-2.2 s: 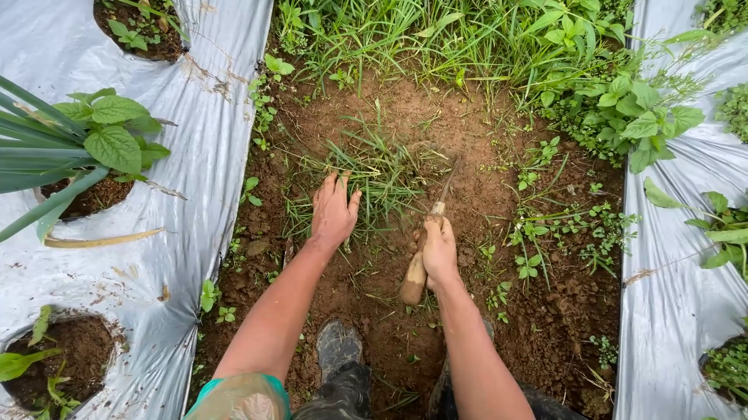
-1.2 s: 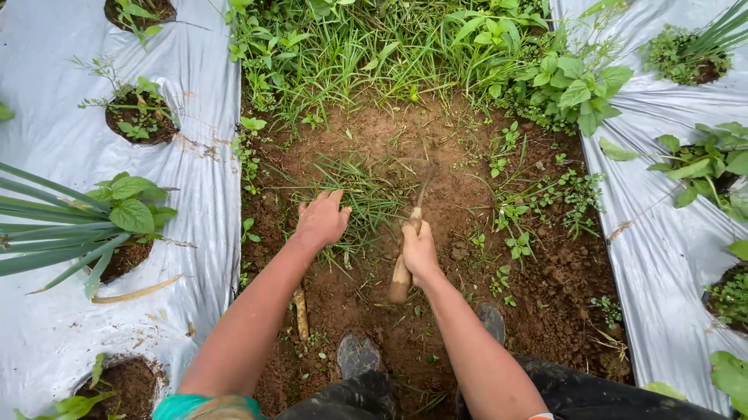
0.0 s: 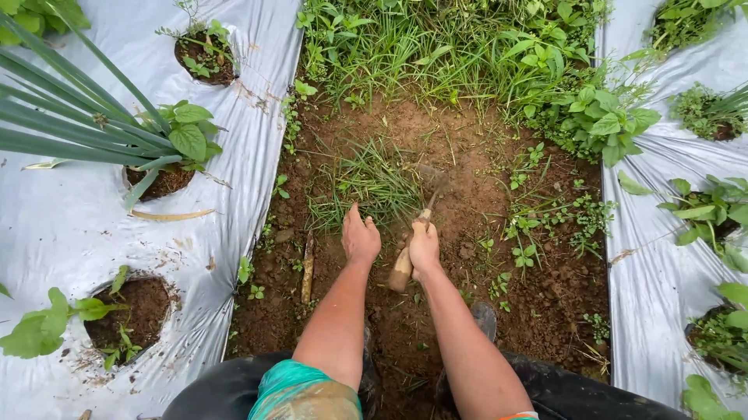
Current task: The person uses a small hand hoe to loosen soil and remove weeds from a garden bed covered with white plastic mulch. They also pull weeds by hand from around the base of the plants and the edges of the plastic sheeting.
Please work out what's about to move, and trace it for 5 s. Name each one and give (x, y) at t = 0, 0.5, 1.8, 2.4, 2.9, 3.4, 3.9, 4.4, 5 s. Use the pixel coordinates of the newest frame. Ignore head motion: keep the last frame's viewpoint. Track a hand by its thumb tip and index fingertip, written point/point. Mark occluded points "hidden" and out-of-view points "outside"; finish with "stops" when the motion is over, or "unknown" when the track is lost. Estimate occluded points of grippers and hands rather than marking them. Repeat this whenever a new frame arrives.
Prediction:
small hand hoe with wooden handle: (423, 219) (409, 234) (404, 201) (389, 203) (406, 223) (425, 220) (390, 181) (382, 182) (379, 172)
bunch of cut grass: (372, 183) (372, 183) (372, 183) (359, 187) (372, 200) (380, 200) (368, 197) stops
left hand: (366, 217)/(354, 204) (362, 214)/(353, 201) (355, 218)/(337, 211) (352, 220)/(336, 214) (361, 221)/(335, 218) (377, 221)/(357, 216) (349, 217)/(341, 215) stops
right hand: (415, 225)/(421, 224) (401, 240)/(405, 239) (401, 206)/(399, 208) (379, 204)/(387, 206) (409, 230)/(408, 232) (427, 230)/(424, 227) (389, 185)/(383, 186) (382, 184)/(380, 186) (378, 173)/(374, 177)

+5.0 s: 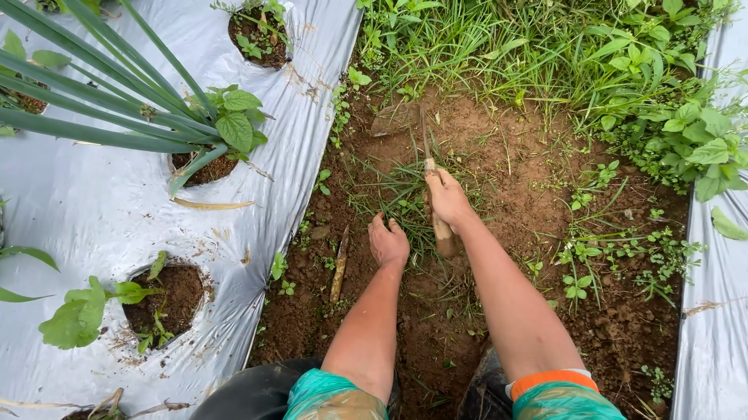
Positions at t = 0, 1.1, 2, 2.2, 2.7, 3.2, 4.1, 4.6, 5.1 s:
small hand hoe with wooden handle: (431, 174) (450, 213) (485, 171) (474, 192) (475, 244) (483, 230) (486, 242) (494, 198) (475, 252)
bunch of cut grass: (404, 196) (423, 201) (441, 192) (438, 192) (444, 210) (442, 212) (449, 218) (451, 211) (450, 217)
left hand: (389, 220)/(381, 214) (390, 222)/(367, 210) (412, 217)/(401, 207) (412, 217)/(396, 204) (423, 218)/(401, 201) (433, 226)/(422, 208) (437, 238)/(417, 209) stops
right hand: (431, 176)/(424, 179) (453, 223)/(452, 231) (484, 173)/(479, 173) (471, 195)/(468, 195) (469, 253)/(467, 251) (481, 238)/(475, 238) (487, 248)/(478, 249) (492, 197)/(488, 198) (471, 256)/(466, 261)

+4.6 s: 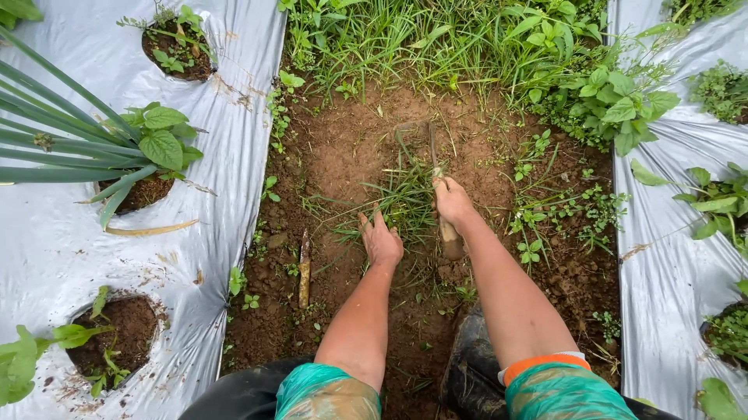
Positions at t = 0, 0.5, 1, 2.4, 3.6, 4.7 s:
small hand hoe with wooden handle: (439, 182) (430, 237) (436, 218) (435, 252) (439, 276) (441, 273)
bunch of cut grass: (403, 201) (404, 207) (402, 209) (409, 216) (416, 228) (419, 228)
left hand: (393, 229)/(374, 206) (391, 230)/(372, 205) (391, 229)/(374, 206) (401, 227)/(376, 220) (410, 232)/(386, 216) (420, 219)/(403, 210)
right hand: (437, 181)/(435, 183) (426, 241)/(424, 247) (427, 220)/(428, 220) (433, 254)/(431, 256) (436, 280)/(434, 282) (437, 271)/(434, 277)

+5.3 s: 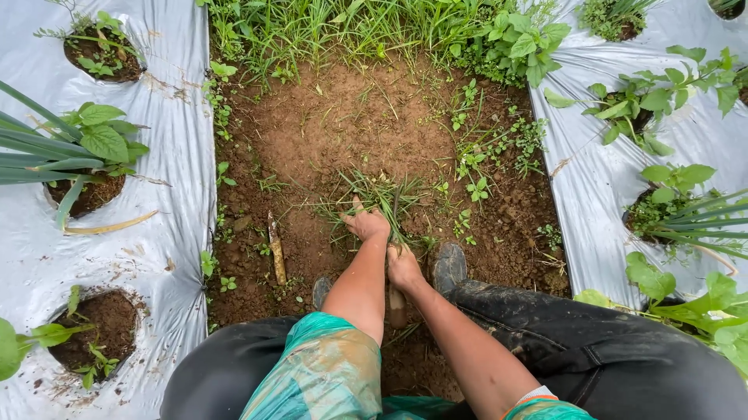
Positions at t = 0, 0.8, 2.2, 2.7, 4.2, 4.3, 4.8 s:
small hand hoe with wooden handle: (395, 247) (413, 190) outside outside (426, 207) (424, 209) (417, 238)
bunch of cut grass: (378, 204) (378, 138) outside hidden hidden hidden hidden
left hand: (374, 208)/(353, 197) (372, 140)/(347, 135) outside (383, 4)/outside (388, 114)/(388, 112) (393, 116)/(393, 114) (416, 152)/(417, 133)
right hand: (386, 245)/(392, 248) (404, 188)/(414, 185) outside outside (428, 213)/(427, 216) (426, 215)/(425, 213) (414, 254)/(429, 237)

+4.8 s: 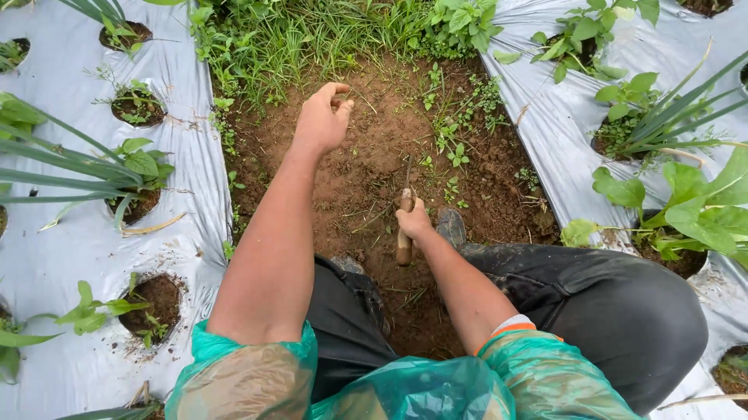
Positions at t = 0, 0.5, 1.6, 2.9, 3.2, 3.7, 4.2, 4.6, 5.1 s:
small hand hoe with wooden handle: (407, 205) (395, 210) (366, 214) stops
handful of small leafy weeds: (228, 250) (228, 250) (228, 250) (228, 250) (228, 250) (233, 250) (232, 249) (235, 244) (243, 241)
left hand: (353, 107)/(354, 93) (264, 168)/(259, 153) (161, 257)/(164, 245) (174, 249)/(173, 243) (179, 237)/(178, 233) (199, 211)/(200, 208) (199, 198)/(199, 194) (215, 200)/(215, 197) (226, 208)/(226, 202)
right hand: (398, 213)/(413, 199) (374, 221)/(399, 202) (244, 271)/(247, 258) (254, 258)/(255, 255) (254, 252)/(246, 251) (225, 253)/(238, 246) (223, 253)/(232, 243) (230, 247)/(233, 247) (237, 244)/(235, 245)

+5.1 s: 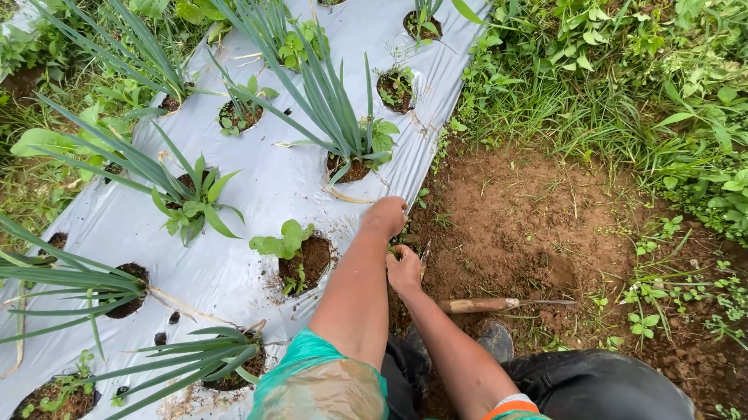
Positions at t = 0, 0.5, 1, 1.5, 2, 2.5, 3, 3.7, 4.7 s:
handful of small leafy weeds: (395, 251) (411, 238) (410, 228) (429, 224) (419, 219) (425, 193) (431, 197) (404, 235) (431, 245)
right hand: (393, 254)/(389, 252) (425, 243)/(417, 236) (406, 227)/(408, 224) (423, 225)/(421, 221) (415, 218)/(413, 214) (417, 190)/(423, 192) (427, 195)/(427, 196) (401, 246)/(405, 231) (430, 248)/(435, 244)

